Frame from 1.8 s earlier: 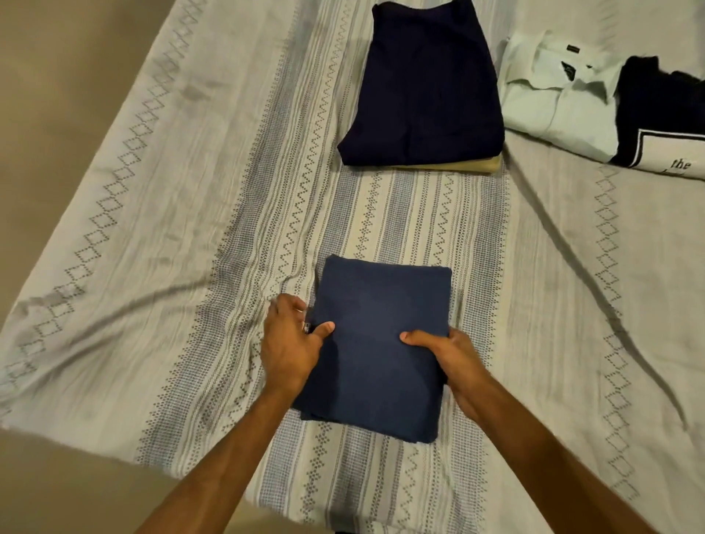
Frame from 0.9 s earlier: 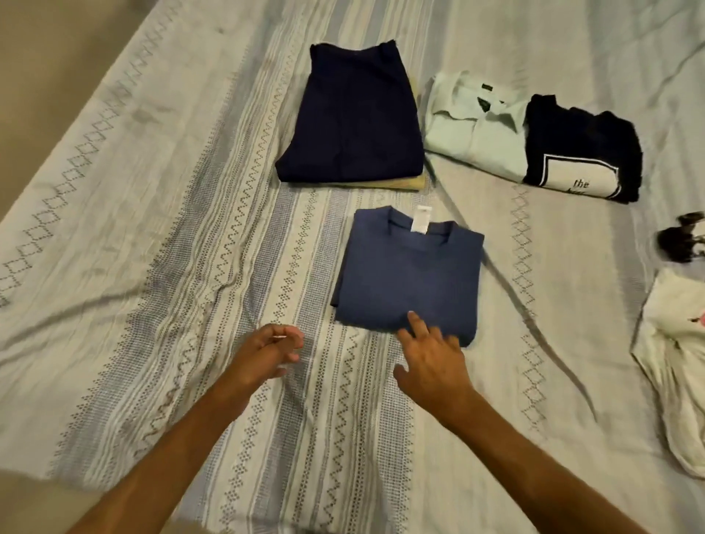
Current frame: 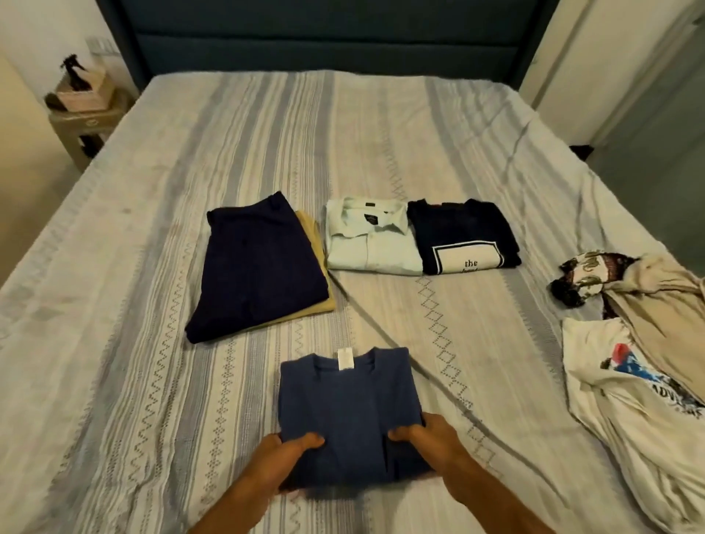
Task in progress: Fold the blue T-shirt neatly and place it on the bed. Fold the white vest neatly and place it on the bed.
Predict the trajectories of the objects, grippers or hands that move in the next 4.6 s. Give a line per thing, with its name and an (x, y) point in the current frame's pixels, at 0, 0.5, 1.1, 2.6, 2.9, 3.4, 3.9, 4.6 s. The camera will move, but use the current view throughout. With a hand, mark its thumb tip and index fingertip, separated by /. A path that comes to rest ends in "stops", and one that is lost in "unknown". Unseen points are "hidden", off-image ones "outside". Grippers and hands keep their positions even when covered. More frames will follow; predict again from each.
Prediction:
folded blue T-shirt: (350, 418) (437, 260) (465, 225) stops
white vest with mountain print: (637, 413) (637, 413) (637, 413) (606, 417) (625, 442) (622, 420) (679, 278) (674, 310)
left hand: (327, 438)/(312, 440) (429, 222)/(413, 225) (451, 295)/(440, 301) (653, 432)/(681, 412) (606, 465)/(625, 469) (665, 475)/(602, 474) unknown
right hand: (390, 433)/(401, 422) (501, 227)/(509, 230) (530, 309)/(532, 310) (692, 487)/(702, 482) (656, 515)/(656, 516) outside unknown

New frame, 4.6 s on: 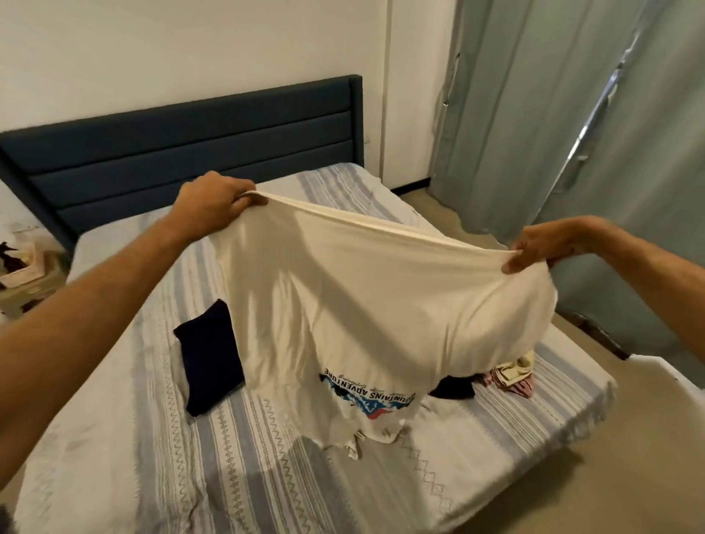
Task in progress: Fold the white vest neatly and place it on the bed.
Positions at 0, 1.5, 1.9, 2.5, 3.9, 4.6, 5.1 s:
white vest with mountain print: (369, 314) (257, 473) (207, 526) (231, 515) outside (236, 524) outside
left hand: (261, 193)/(253, 202) (114, 472)/(116, 445) outside outside outside outside outside
right hand: (506, 269)/(513, 273) outside outside outside outside outside outside

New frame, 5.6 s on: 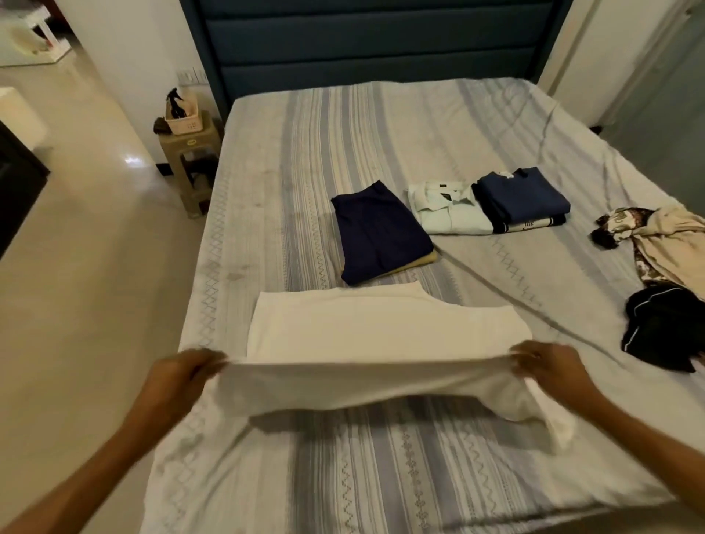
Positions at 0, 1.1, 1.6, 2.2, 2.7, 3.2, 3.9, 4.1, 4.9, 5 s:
white vest with mountain print: (391, 352) (375, 260) (374, 406) (375, 407) (377, 401) (372, 415) (412, 405) (409, 399) (396, 403) (399, 405)
left hand: (212, 376)/(221, 368) (220, 335)/(218, 321) outside (425, 504)/(428, 489) (522, 455)/(498, 429) (553, 460)/(540, 452) (592, 408)/(600, 420) (589, 416)/(591, 426) (591, 441)/(584, 445) (592, 442)/(583, 446)
right hand: (527, 371)/(519, 360) (546, 325)/(542, 322) (503, 533)/(491, 525) (551, 391)/(571, 384) (556, 399)/(550, 402) (544, 340)/(535, 329) (542, 324)/(540, 321) (532, 309)/(525, 315) (530, 322)/(520, 320) (524, 315)/(518, 315)

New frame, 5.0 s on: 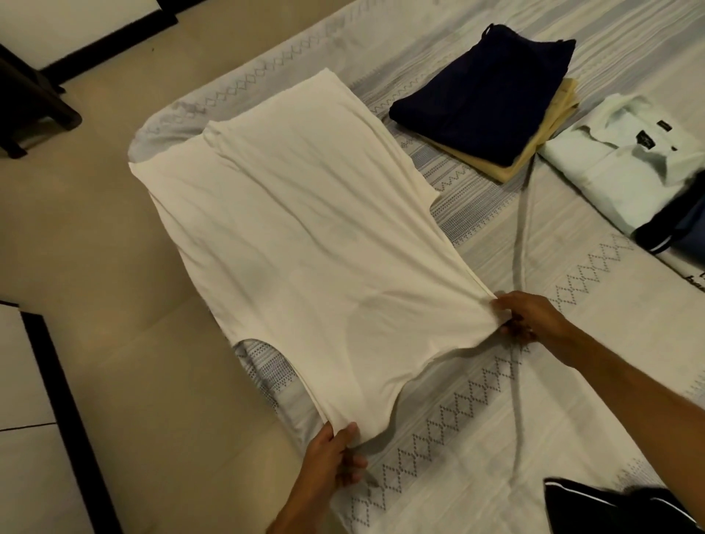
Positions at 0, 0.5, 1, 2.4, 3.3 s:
white vest with mountain print: (319, 248) (314, 247) (314, 247) (312, 229) (301, 220)
left hand: (357, 427)/(354, 424) (322, 452)/(310, 437) (169, 320)/(170, 317) (139, 159)/(152, 163) (149, 138)/(151, 141)
right hand: (494, 308)/(493, 306) (499, 339)/(517, 323) (246, 344)/(272, 328) (188, 289)/(218, 281) (208, 264)/(209, 263)

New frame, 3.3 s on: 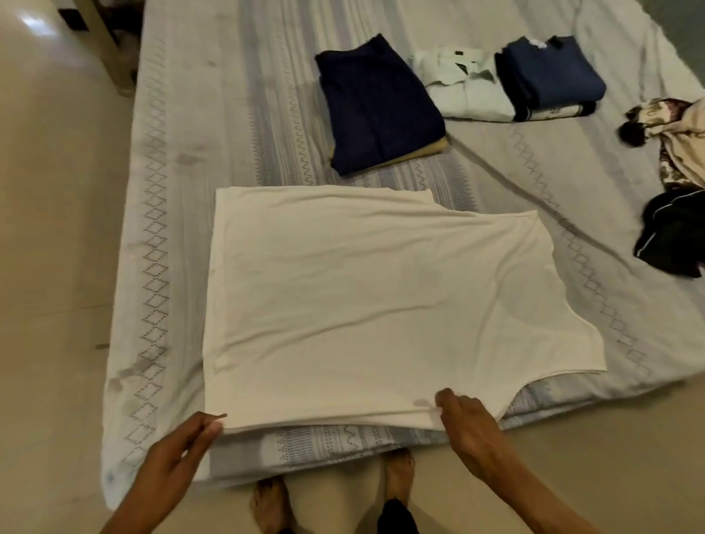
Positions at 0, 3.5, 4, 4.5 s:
white vest with mountain print: (383, 308) (356, 290) (352, 292) (373, 292)
right hand: (439, 410)/(435, 409) (499, 334)/(503, 339) (511, 355)/(513, 360) (490, 324)/(495, 339)

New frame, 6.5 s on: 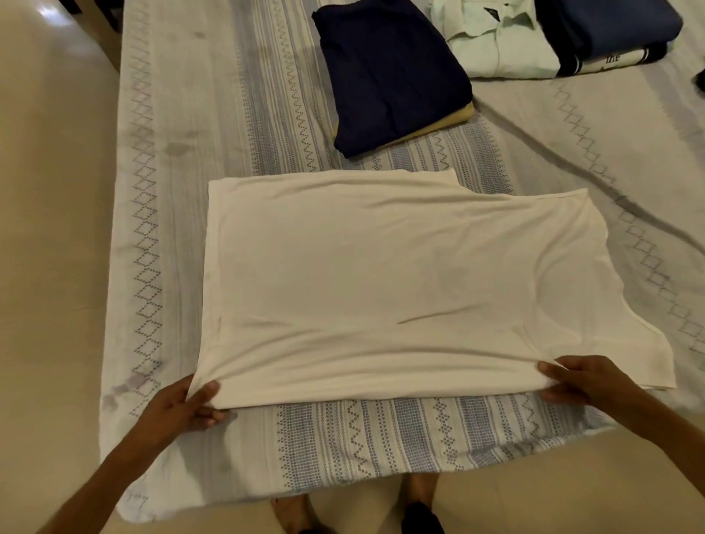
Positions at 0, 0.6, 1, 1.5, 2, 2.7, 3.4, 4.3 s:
white vest with mountain print: (416, 286) (414, 288) (413, 287) (414, 287) (408, 290) (390, 275) (386, 290) (405, 311)
left hand: (217, 387)/(219, 384) (243, 327)/(219, 332) (256, 329)/(243, 314) (227, 313)/(224, 318) (234, 267)/(229, 253) (246, 189)/(236, 184) (216, 220)/(213, 217) (201, 287)/(207, 278)
right hand: (542, 373)/(548, 385) (499, 316)/(496, 319) (508, 326)/(505, 323) (512, 320)/(512, 321) (484, 246)/(485, 243) (453, 164)/(453, 163) (478, 209)/(485, 207) (485, 273)/(477, 256)

